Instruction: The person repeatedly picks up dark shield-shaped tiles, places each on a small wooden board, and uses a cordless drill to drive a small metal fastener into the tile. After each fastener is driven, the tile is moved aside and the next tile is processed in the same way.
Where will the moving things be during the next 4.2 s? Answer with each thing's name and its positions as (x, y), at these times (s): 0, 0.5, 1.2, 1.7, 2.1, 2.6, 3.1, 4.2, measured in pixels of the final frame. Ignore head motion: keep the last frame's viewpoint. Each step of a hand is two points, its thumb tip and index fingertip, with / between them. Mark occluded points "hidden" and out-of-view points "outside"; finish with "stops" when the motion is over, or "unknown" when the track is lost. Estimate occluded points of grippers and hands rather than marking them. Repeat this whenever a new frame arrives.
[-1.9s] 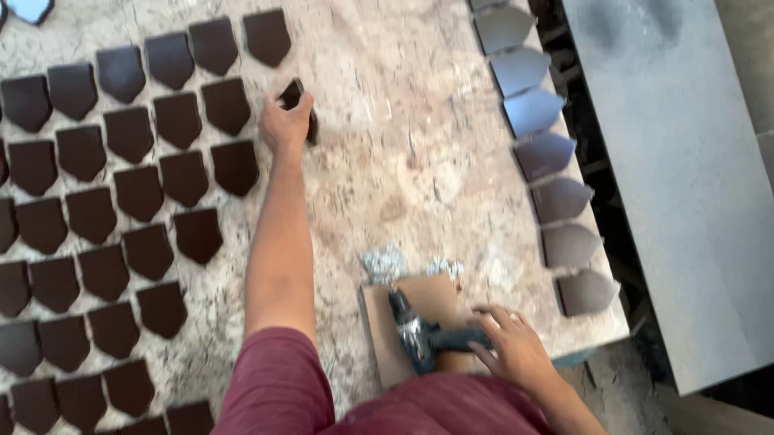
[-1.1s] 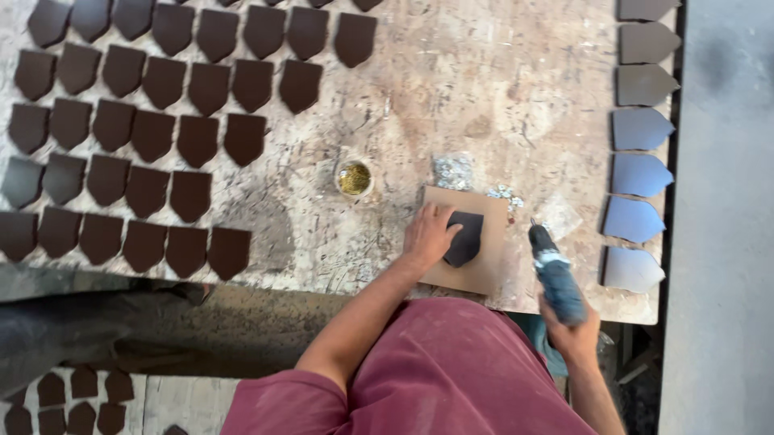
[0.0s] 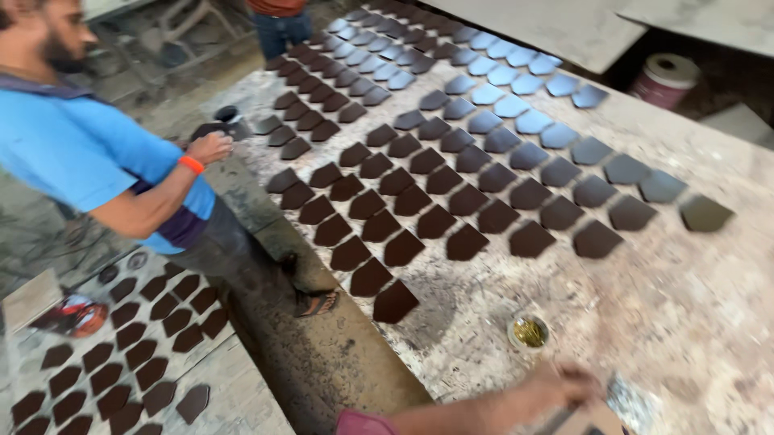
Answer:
dark shield-shaped tile: (574, 425) (574, 425) (574, 425) (574, 425) (574, 425) (574, 425) (574, 425) (571, 405)
small brass screw: hidden hidden (598, 404) (619, 427) outside outside outside outside
left hand: (590, 389)/(591, 382) (596, 394)/(601, 396) (591, 392)/(591, 393) (612, 422)/(611, 417) (525, 311)/(519, 302) (632, 416)/(635, 410) (581, 416)/(581, 410) outside/(556, 426)

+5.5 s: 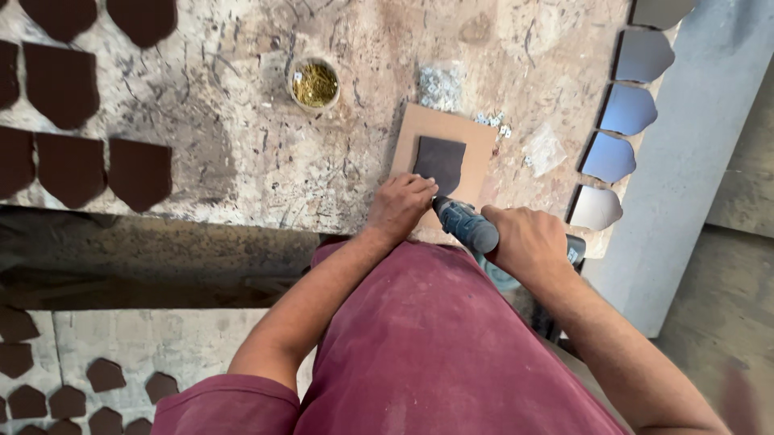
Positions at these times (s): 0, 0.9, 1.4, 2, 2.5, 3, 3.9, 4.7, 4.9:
teal cordless drill: (467, 225) (485, 210) hidden hidden hidden (437, 188) (561, 199) (489, 212) (492, 220)
dark shield-shaped tile: (439, 164) (467, 174) (495, 186) outside outside hidden hidden hidden hidden
left hand: (429, 197)/(434, 185) (467, 198)/(468, 155) (487, 194)/(483, 165) (430, 62)/(414, 54) (426, 69)/(416, 56) (286, 97)/(280, 90) (304, 55)/(300, 52) (388, 125)/(385, 114) (431, 171)/(431, 156)
right hand: (487, 235)/(493, 229) (501, 245)/(510, 206) (507, 201)/(510, 180) outside outside (493, 211)/(486, 182) (517, 230)/(525, 209) (472, 232)/(475, 220) (476, 241)/(479, 227)

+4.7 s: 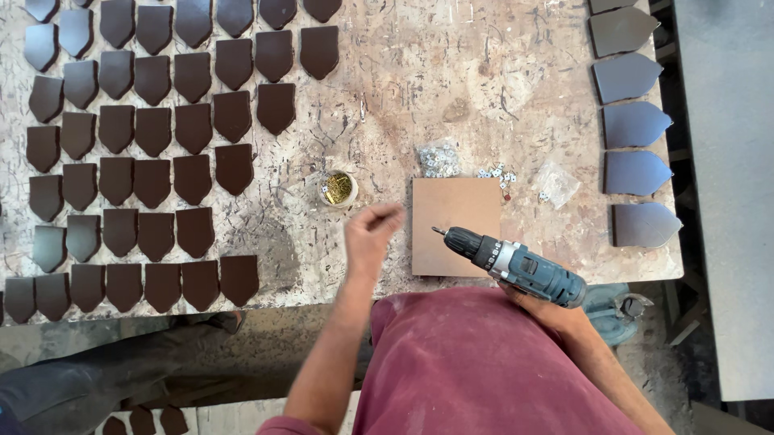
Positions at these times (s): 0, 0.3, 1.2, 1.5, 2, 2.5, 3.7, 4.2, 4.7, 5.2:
teal cordless drill: (518, 266) (522, 272) (540, 276) (601, 262) (654, 234) (655, 220) (663, 267) (675, 270) (643, 270) (600, 274)
dark shield-shaped tile: (238, 279) (238, 279) (238, 279) (238, 279) (238, 279) (238, 279) (486, 212) (471, 224) (471, 224) (471, 212)
small brass screw: hidden (434, 238) (504, 219) (536, 197) (593, 175) (607, 164) (598, 195) (611, 197) (556, 206) (516, 227)
left hand: (399, 216)/(396, 209) (432, 245)/(430, 234) (502, 221)/(507, 215) (502, 176)/(500, 168) (479, 172)/(479, 169) (305, 207)/(287, 206) (487, 200)/(485, 184) (507, 193)/(505, 192) (471, 236)/(470, 229) (476, 244)/(474, 239)
right hand: (505, 288)/(507, 276) (510, 296)/(510, 281) (526, 293)/(527, 283) (568, 271)/(571, 263) (618, 250)/(628, 233) (592, 243)/(599, 232) (619, 270)/(630, 254) (635, 274)/(642, 263) (603, 283)/(606, 274) (573, 286)/(578, 276)

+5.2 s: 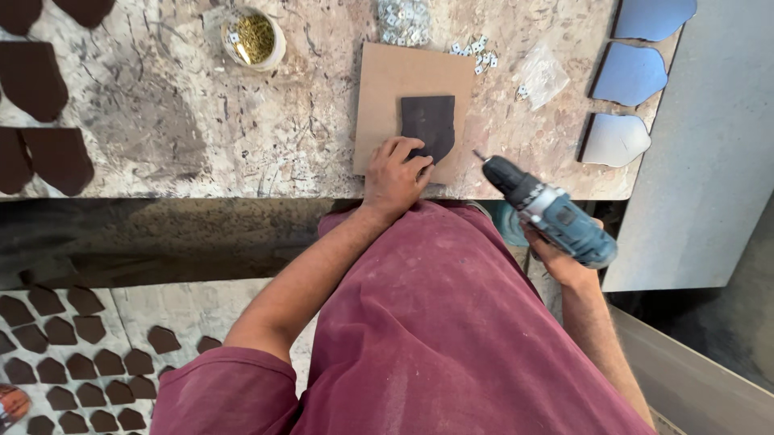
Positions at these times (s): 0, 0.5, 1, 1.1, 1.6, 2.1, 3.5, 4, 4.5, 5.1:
teal cordless drill: (551, 215) (506, 203) (503, 196) (498, 194) (492, 185) (538, 175) (425, 151) (425, 151) (425, 151) (436, 169)
dark shield-shaped tile: (428, 128) (431, 124) (435, 127) (438, 130) (439, 128) (437, 145) outside outside outside outside
small brass screw: (476, 153) (436, 166) hidden hidden hidden hidden hidden hidden hidden hidden
left hand: (428, 168)/(427, 162) (432, 169)/(430, 159) (437, 171)/(435, 149) (438, 173)/(435, 147) (440, 172)/(439, 142) (431, 163)/(462, 138) (409, 99)/(398, 65) (422, 73)/(412, 49) (243, 15)/(226, 2) outside
right hand: (524, 228)/(530, 218) (498, 225)/(507, 206) (497, 221)/(506, 202) (500, 214)/(505, 197) (507, 192)/(504, 181) (541, 215)/(548, 189) outside outside (523, 33)/(525, 28) (456, 202)/(469, 158)

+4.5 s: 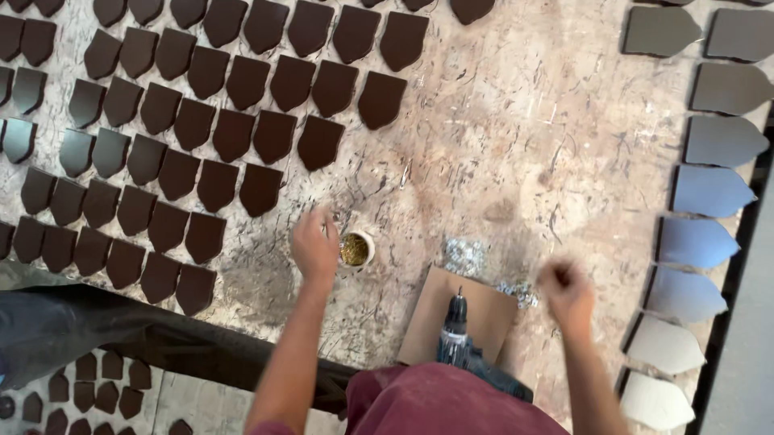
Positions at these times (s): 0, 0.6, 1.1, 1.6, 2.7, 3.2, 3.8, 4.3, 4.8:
teal cordless drill: (455, 342) (461, 352) (571, 381) (563, 399) (533, 367) (517, 382) (511, 384) (518, 384) (520, 382)
dark shield-shaped tile: (319, 143) (318, 159) (446, 326) (442, 339) stops
left hand: (334, 218)/(326, 208) (329, 160)/(310, 155) (448, 319)/(432, 291) (406, 242)/(404, 238) (340, 240)/(338, 240) (430, 338)/(431, 329) (430, 346)/(430, 340) (423, 342)/(432, 336) (419, 347)/(431, 339)
right hand: (545, 268)/(547, 265) (470, 401)/(487, 363) (537, 408)/(546, 393) (541, 420)/(547, 404) (507, 397)/(511, 388) (491, 416)/(497, 408) (491, 421)/(495, 409) (496, 422)/(500, 407) (500, 420)/(503, 406)

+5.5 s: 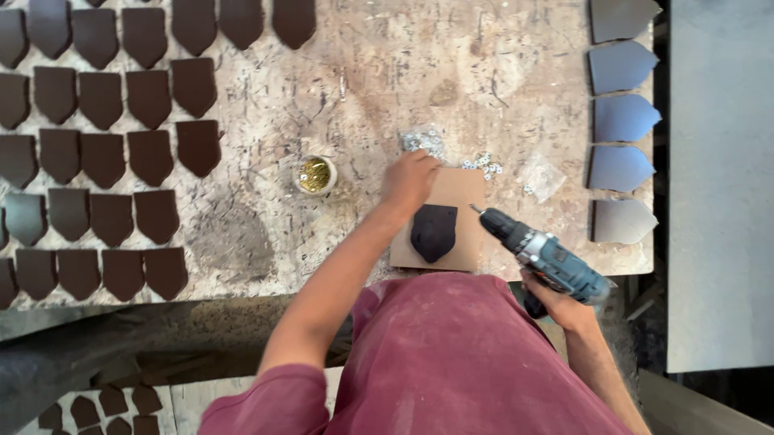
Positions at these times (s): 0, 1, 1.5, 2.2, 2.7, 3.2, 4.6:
teal cordless drill: (547, 257) (590, 264) (570, 284) (523, 289) (505, 283) (497, 279) (520, 271)
dark shield-shaped tile: (433, 233) (433, 233) (433, 233) (442, 213) (444, 216) (445, 218) (438, 232)
small brass screw: (473, 207) (521, 198) (494, 223) (459, 249) (449, 249) (446, 250) hidden
small silver hanger tab: hidden (446, 199) (439, 240) (441, 244) (442, 246) (444, 249) hidden
left hand: (436, 171)/(437, 166) (444, 202)/(448, 195) (439, 243)/(437, 237) (439, 248)/(441, 239) (443, 251)/(442, 240) (443, 251)/(442, 245) (444, 245)/(461, 230)
right hand: (525, 276)/(529, 265) (561, 283)/(564, 273) (543, 301)/(547, 290) (515, 311)/(522, 300) (503, 306)/(513, 291) (497, 303)/(503, 280) (540, 294)/(533, 268)

